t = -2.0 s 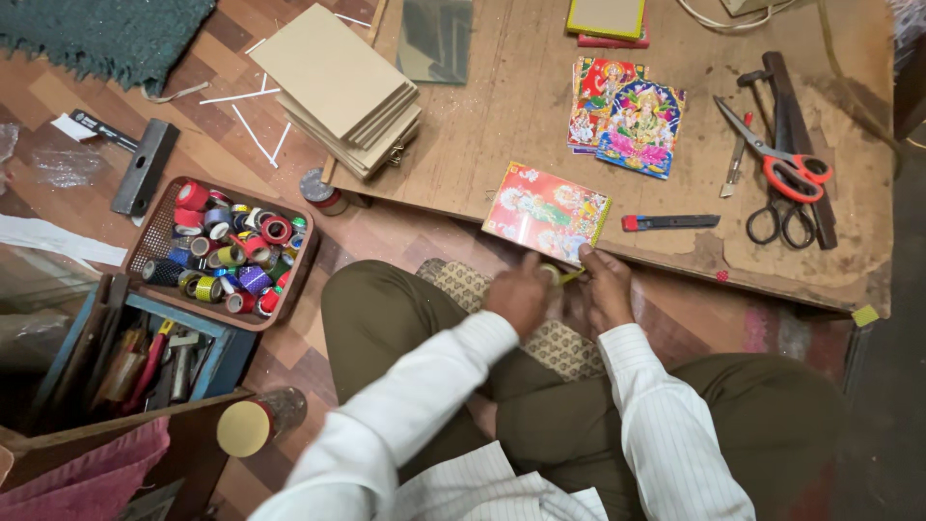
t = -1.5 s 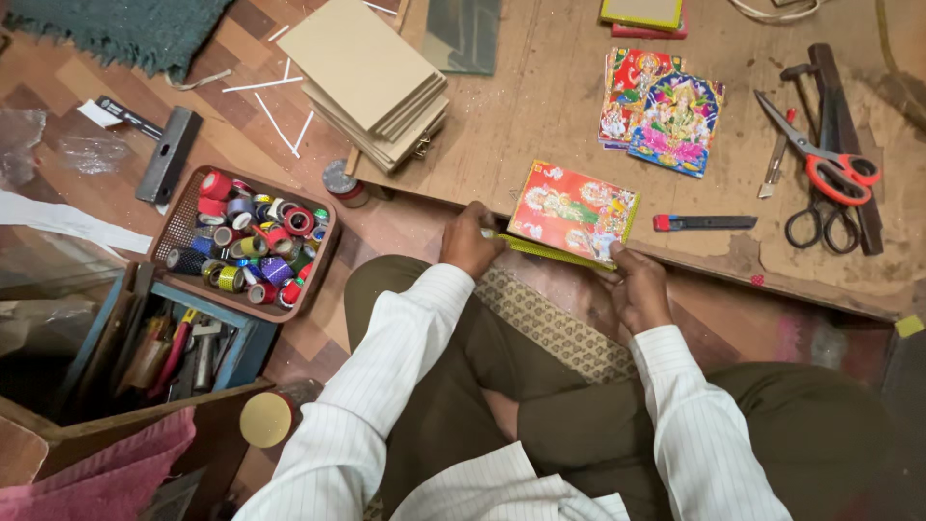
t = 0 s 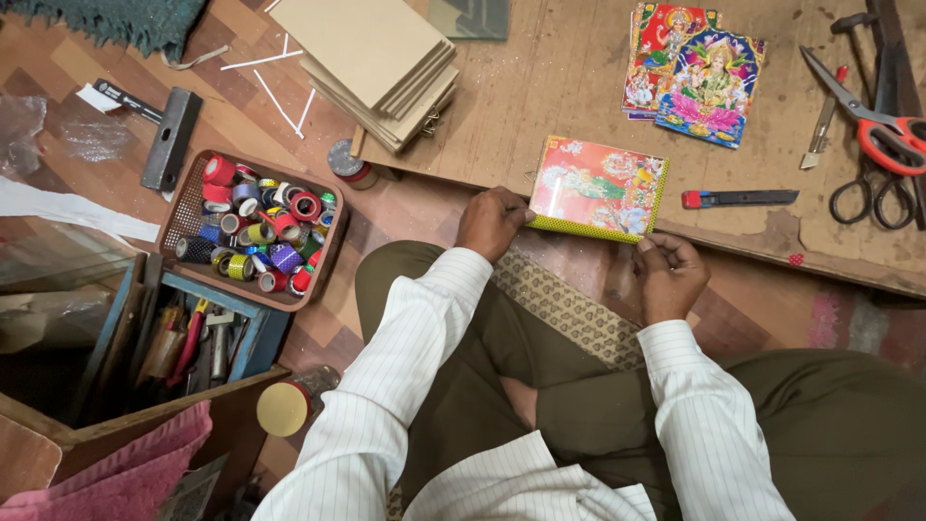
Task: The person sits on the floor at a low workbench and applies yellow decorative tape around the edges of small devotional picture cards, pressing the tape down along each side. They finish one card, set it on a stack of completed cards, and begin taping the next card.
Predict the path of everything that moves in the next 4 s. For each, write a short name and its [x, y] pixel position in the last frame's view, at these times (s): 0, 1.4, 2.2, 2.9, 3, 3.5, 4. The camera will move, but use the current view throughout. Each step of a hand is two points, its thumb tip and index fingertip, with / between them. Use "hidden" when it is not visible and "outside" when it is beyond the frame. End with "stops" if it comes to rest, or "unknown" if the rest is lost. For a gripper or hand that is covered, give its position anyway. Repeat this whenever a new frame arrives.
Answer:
red devotional picture card with yellow taped edges: [598, 188] [608, 192] [619, 159] [616, 174] [614, 175] [598, 163] [596, 164]
roll of yellow decorative tape: hidden [532, 240] [600, 218] [679, 192] [679, 194] [678, 183] hidden
left hand: [529, 215]/[523, 209] [543, 225]/[544, 229] [635, 154]/[640, 122] [651, 176]/[628, 160] [652, 177]/[629, 161] [551, 124]/[543, 128] [546, 128]/[543, 130]
right hand: [644, 241]/[648, 239] [561, 224]/[565, 219] [639, 172]/[656, 163] [662, 161]/[667, 162] [662, 160]/[665, 162] [662, 151]/[664, 154] [668, 146]/[673, 140]

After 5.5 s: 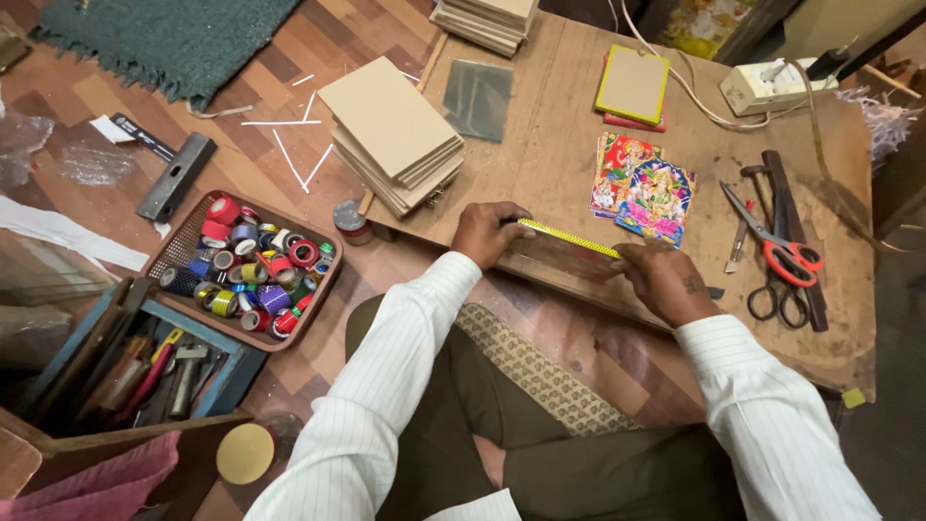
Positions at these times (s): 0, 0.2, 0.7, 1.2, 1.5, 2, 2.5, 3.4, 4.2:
red devotional picture card with yellow taped edges: [564, 252] [566, 247] [577, 271] stops
roll of yellow decorative tape: hidden hidden [579, 343] [573, 342] [573, 337] [579, 339] [503, 307] hidden hidden
left hand: [528, 229]/[526, 216] [529, 224]/[524, 210] [538, 302]/[536, 308] [557, 327]/[554, 326] [557, 316]/[550, 317] [583, 358]/[579, 347] [520, 313]/[499, 302] [532, 313]/[527, 302] [530, 307]/[522, 304]
right hand: [624, 266]/[617, 251] [623, 262]/[617, 250] [598, 317]/[587, 312] [595, 312]/[588, 310] [594, 308]/[587, 305] [591, 307]/[585, 302] [592, 309]/[585, 303] [599, 331]/[602, 325] [601, 327]/[609, 321]

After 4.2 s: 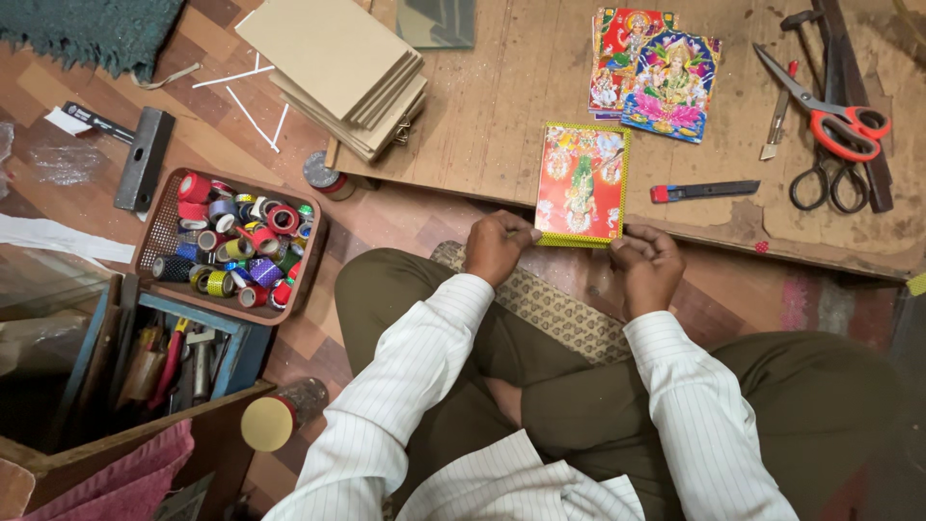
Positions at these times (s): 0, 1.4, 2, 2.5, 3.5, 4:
red devotional picture card with yellow taped edges: [582, 184] [598, 145] [605, 159] [594, 157] [591, 159] [594, 145]
roll of yellow decorative tape: hidden [675, 155] hidden hidden [677, 136] [668, 125]
left hand: [535, 233]/[527, 232] [549, 168]/[533, 137] [607, 137]/[592, 137] [578, 121]/[564, 122] [559, 126]/[559, 131] [557, 118]/[557, 123]
right hand: [618, 243]/[627, 235] [658, 169]/[665, 155] [632, 159]/[635, 144] [625, 137]/[631, 139] [606, 153]/[593, 133] [717, 148]/[716, 128]

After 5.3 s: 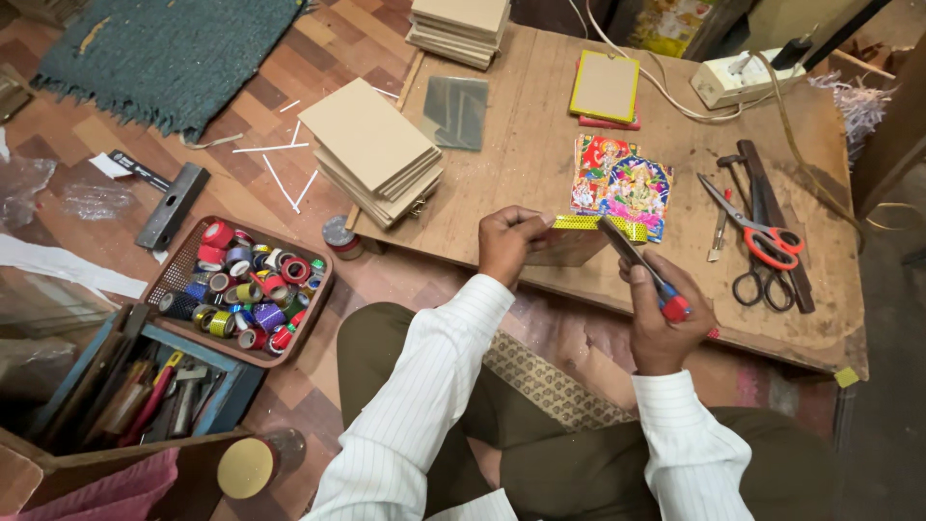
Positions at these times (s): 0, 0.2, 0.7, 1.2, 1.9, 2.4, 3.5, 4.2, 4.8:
utility knife with red end: [644, 269] [633, 269] [631, 269] [623, 268] [608, 271] [591, 271] [671, 279] [650, 274] [650, 274]
right hand: [640, 269]/[648, 253] [628, 270]/[637, 255] [627, 271]/[635, 257] [618, 268]/[628, 257] [609, 270]/[623, 264] [600, 272]/[615, 266] [663, 287]/[665, 276] [599, 237]/[590, 226] [593, 237]/[592, 226]

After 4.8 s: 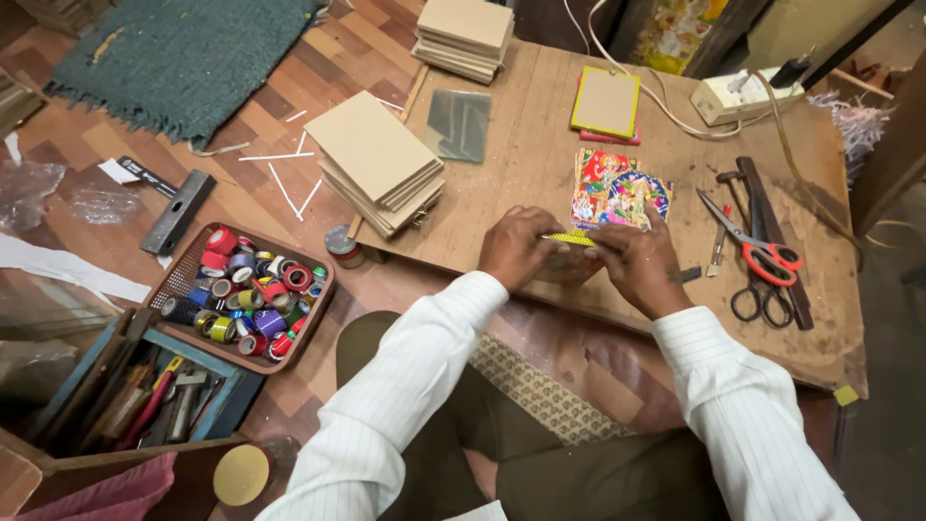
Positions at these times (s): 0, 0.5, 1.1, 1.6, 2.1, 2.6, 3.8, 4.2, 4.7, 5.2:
red devotional picture card with yellow taped edges: [572, 256] [566, 255] [578, 251] [572, 252] [574, 251] [572, 256] [572, 250] [554, 277] stops
roll of yellow decorative tape: hidden hidden [632, 251] [632, 251] [632, 251] hidden hidden [576, 334] [550, 342] [475, 291]
left hand: [558, 245]/[558, 234] [550, 240]/[544, 232] [567, 242]/[571, 223] [564, 244]/[583, 218] [559, 244]/[586, 219] [567, 249]/[571, 213] [562, 220]/[562, 208] [576, 369]/[577, 342] [552, 359]/[542, 354] [490, 305]/[474, 287]
right hand: [593, 251]/[593, 239] [604, 247]/[599, 235] [535, 303]/[552, 295] [536, 306]/[550, 298] [541, 317]/[532, 295] [593, 247]/[590, 240] [615, 245]/[619, 244] [591, 305]/[583, 302] [581, 314]/[573, 314] [588, 316]/[584, 317]

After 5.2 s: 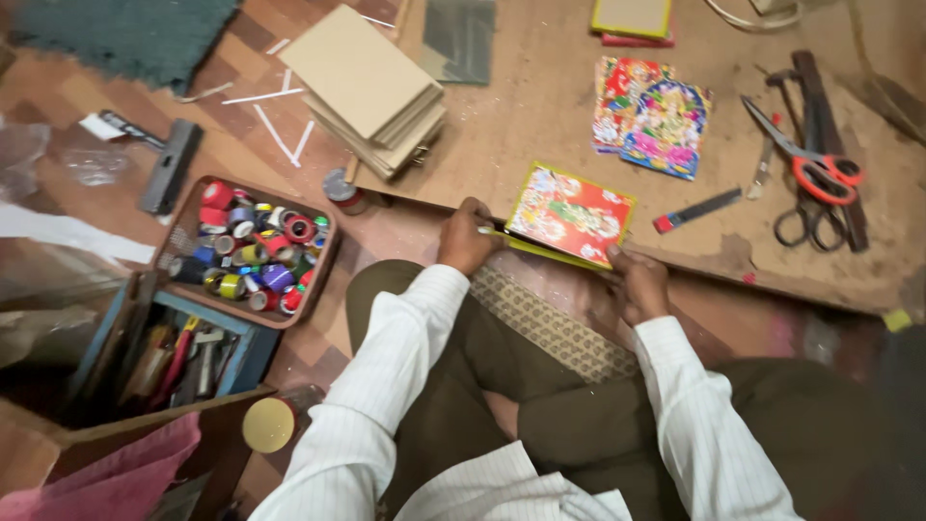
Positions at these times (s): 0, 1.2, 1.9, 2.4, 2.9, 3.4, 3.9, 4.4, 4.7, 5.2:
red devotional picture card with yellow taped edges: [570, 214] [578, 217] [576, 218] [578, 218] [577, 219] [577, 218] [579, 219] [589, 219] [597, 173] [579, 189]
roll of yellow decorative tape: [488, 229] hidden hidden hidden hidden hidden hidden hidden [580, 269] hidden
left hand: [505, 243]/[487, 224] [515, 246]/[510, 237] [515, 243]/[509, 239] [516, 241]/[510, 238] [517, 241]/[509, 239] [516, 240]/[509, 238] [517, 244]/[509, 245] [530, 247]/[525, 251] [549, 255]/[541, 246] [600, 190]/[608, 166]
right hand: [611, 247]/[606, 249] [624, 265]/[629, 260] [623, 264]/[626, 260] [623, 263]/[627, 259] [623, 262]/[628, 258] [627, 260]/[632, 249] [573, 248]/[604, 254] [543, 246]/[550, 241] [584, 240]/[584, 226] [634, 210]/[628, 194]

